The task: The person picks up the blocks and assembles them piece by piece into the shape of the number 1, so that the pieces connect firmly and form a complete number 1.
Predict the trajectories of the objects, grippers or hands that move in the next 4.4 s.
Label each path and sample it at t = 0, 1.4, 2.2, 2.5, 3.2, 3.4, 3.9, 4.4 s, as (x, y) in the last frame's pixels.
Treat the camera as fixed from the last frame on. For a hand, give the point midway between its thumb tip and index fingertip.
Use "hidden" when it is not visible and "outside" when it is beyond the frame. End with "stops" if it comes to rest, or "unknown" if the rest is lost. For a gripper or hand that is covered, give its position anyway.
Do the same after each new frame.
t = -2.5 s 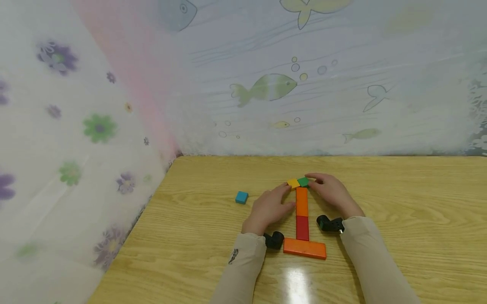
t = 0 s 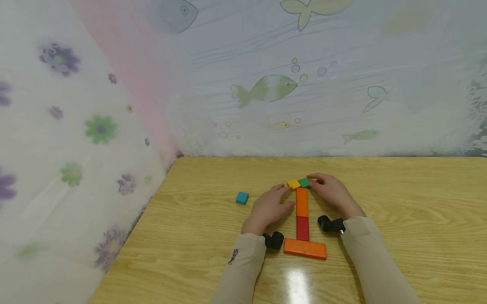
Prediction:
small blue square block: (242, 198) (242, 198) hidden hidden (248, 194) (250, 194) (254, 195) (256, 198)

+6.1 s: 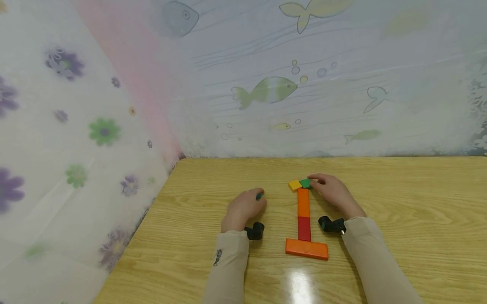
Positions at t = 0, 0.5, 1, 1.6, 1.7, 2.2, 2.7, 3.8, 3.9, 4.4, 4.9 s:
small blue square block: (259, 196) (265, 197) (263, 195) (266, 198) (266, 199) (268, 201) (271, 199) (279, 196) stops
left hand: (263, 195) (270, 195) (262, 193) (266, 198) (266, 199) (267, 200) (268, 199) (274, 196) stops

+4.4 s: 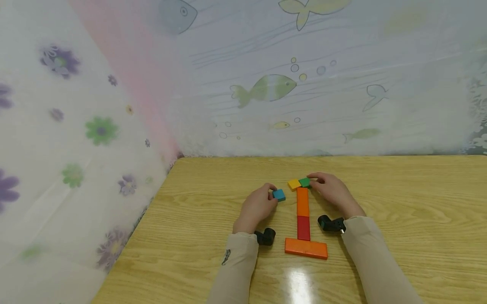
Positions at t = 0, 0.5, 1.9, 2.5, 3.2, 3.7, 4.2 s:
left hand: (274, 194) (276, 194) (281, 193) stops

